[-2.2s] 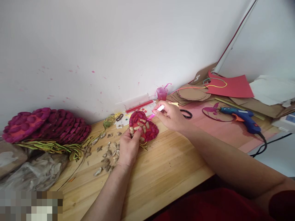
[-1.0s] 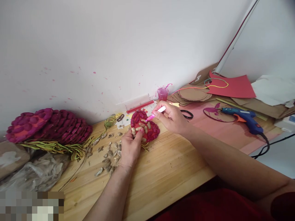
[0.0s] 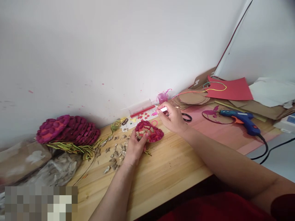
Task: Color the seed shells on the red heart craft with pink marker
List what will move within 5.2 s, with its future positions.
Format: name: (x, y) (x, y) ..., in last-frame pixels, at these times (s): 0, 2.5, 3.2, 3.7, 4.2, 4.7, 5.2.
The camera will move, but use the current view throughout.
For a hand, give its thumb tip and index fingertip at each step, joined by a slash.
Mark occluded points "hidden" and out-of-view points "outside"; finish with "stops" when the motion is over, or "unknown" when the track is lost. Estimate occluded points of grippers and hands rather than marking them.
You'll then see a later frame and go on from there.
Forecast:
red heart craft with seed shells: (148, 131) (150, 135) (149, 136) (151, 134) (154, 135) (136, 109) (142, 105)
left hand: (151, 131)/(146, 131) (125, 148)/(127, 145) (137, 144)/(137, 148) (140, 143)/(138, 140) (147, 140)/(148, 142) (141, 120)/(139, 122) (148, 118)/(147, 121)
right hand: (158, 110)/(158, 111) (156, 113)/(157, 114) (155, 113)/(157, 114) (156, 111)/(158, 113) (158, 107)/(158, 108) (150, 116)/(149, 115) (149, 122)/(148, 126)

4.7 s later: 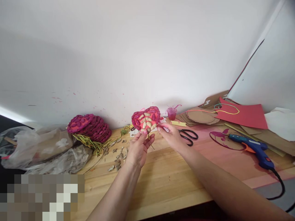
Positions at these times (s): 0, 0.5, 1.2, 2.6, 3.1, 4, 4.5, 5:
red heart craft with seed shells: (146, 119) (151, 116) (141, 116) (149, 122) (145, 123) (150, 127) stops
pink and white marker: (164, 129) hidden hidden (161, 131) (162, 132) (179, 108) (174, 107) (173, 108)
left hand: (149, 129)/(147, 130) (155, 128)/(154, 130) (143, 125)/(141, 129) (152, 131)/(154, 133) (149, 130)/(151, 137) (156, 135)/(157, 142) stops
right hand: (158, 127)/(156, 126) (155, 132)/(154, 136) (152, 140)/(151, 145) (154, 131)/(154, 132) (154, 133)/(155, 132) (175, 105)/(175, 107) (171, 108)/(173, 109) (170, 106)/(173, 109)

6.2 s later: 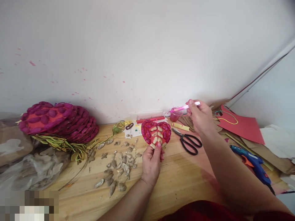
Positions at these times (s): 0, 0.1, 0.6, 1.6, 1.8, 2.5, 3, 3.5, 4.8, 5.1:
pink and white marker: (186, 107) (179, 119) (171, 135) (170, 134) (170, 134) (168, 137) (169, 135) stops
left hand: (161, 143)/(161, 149) (161, 143)/(162, 150) (163, 143)/(163, 152) (162, 143)/(162, 152) (161, 144)/(162, 154) (162, 143)/(163, 156) (160, 143)/(162, 156) stops
right hand: (188, 100)/(186, 105) (179, 114)/(181, 116) (170, 134)/(171, 134) (170, 134)/(171, 135) (170, 133)/(171, 134) (167, 137)/(168, 137) (168, 135)/(170, 137) stops

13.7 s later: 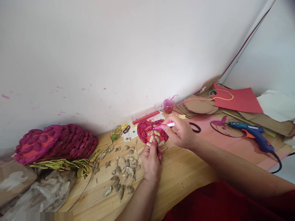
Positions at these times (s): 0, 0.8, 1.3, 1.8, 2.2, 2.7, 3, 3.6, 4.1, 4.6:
pink and white marker: (164, 126) (163, 127) (165, 126) (163, 128) (163, 128) (164, 127) (165, 124) (167, 124) (170, 121) (170, 119)
left hand: (155, 138)/(158, 148) (155, 138)/(158, 148) (157, 140)/(159, 148) (155, 140)/(160, 148) (155, 139)/(160, 148) (156, 139)/(160, 147) (158, 138)/(161, 147) (159, 138)/(159, 136) (158, 139)/(159, 137) (158, 139)/(159, 138)
right hand: (163, 125)/(164, 127) (163, 126)/(164, 127) (164, 125)/(165, 127) (162, 127)/(164, 129) (162, 127)/(164, 129) (163, 126)/(165, 128) (164, 124)/(167, 126) (166, 123)/(169, 125) (168, 118)/(173, 120) (169, 115)/(174, 118)

